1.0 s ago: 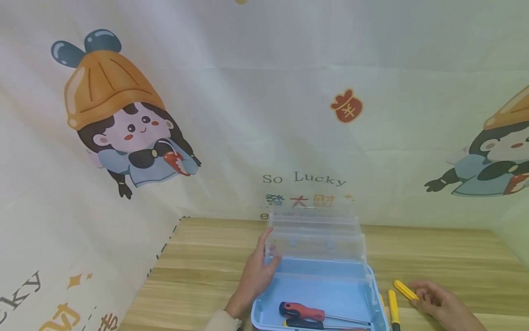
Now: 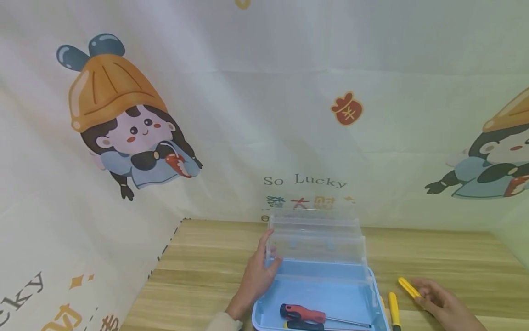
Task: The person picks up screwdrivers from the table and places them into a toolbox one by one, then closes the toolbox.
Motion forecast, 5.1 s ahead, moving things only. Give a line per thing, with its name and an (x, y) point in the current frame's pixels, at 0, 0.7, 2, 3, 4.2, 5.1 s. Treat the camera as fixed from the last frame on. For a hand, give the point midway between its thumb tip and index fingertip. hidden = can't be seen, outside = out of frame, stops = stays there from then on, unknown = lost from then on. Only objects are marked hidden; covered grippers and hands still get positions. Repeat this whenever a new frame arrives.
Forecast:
yellow-handled screwdriver: (414, 292) (418, 288) (407, 263) (399, 251) (384, 237) (365, 229)
right hand: (396, 280) (400, 276) (389, 252) (382, 240) (368, 230) (350, 224)

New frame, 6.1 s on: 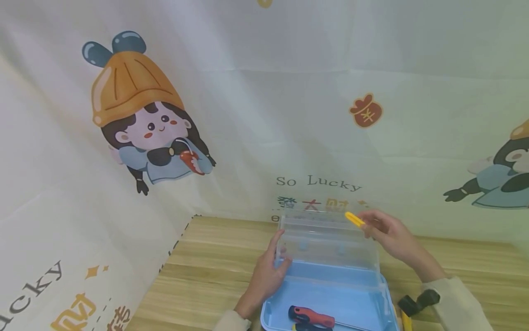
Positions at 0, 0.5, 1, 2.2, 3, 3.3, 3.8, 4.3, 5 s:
yellow-handled screwdriver: (361, 223) (352, 221) (342, 221) (333, 229) (332, 233) (332, 233) (328, 238) (328, 237) (332, 238)
right hand: (346, 218) (337, 217) (328, 217) (318, 224) (317, 228) (317, 229) (317, 230) (320, 228) (329, 224)

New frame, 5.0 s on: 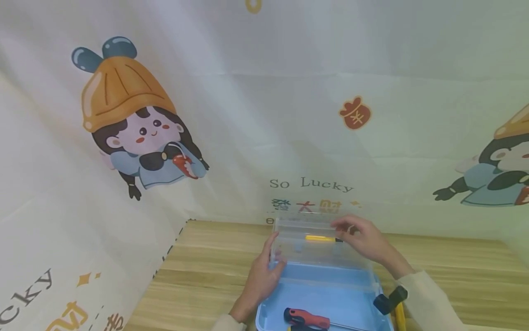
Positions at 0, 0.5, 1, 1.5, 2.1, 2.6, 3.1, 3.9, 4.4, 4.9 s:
right hand: (323, 225) (333, 227) (349, 232) (368, 242) (385, 259) (392, 271) (390, 284) (384, 294) stops

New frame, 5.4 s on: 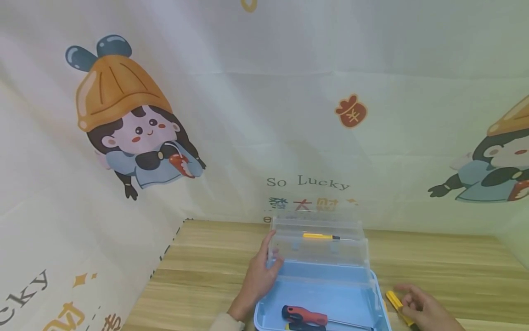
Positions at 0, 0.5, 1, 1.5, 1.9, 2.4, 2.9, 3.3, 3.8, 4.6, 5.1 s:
yellow-handled screwdriver: (402, 310) (403, 305) (403, 297) (403, 294) (404, 292) (406, 286) (406, 282) (406, 278) (406, 274) (401, 267) (397, 262)
right hand: (382, 289) (381, 286) (385, 283) (381, 282) (381, 279) (384, 276) (383, 273) (386, 268) (386, 263) (381, 254) (377, 249)

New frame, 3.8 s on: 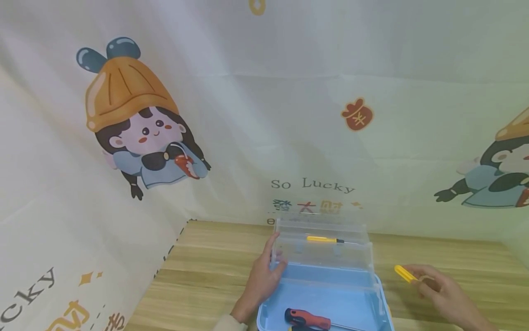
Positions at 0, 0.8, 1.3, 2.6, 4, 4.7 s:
yellow-handled screwdriver: (412, 279) (406, 272) (403, 266) (386, 249) (361, 239) (351, 235)
right hand: (391, 268) (385, 258) (382, 253) (365, 238) (342, 232) (333, 228)

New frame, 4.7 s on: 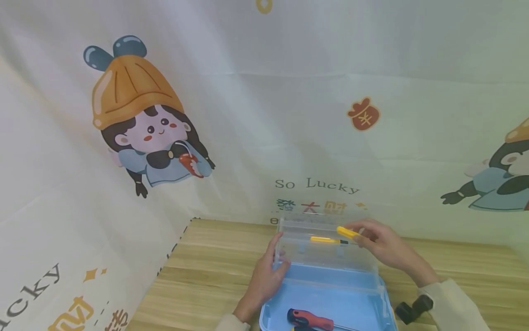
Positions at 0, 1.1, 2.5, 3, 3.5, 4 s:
yellow-handled screwdriver: (355, 236) (342, 232) (330, 233) stops
right hand: (337, 229) (325, 226) (314, 227) stops

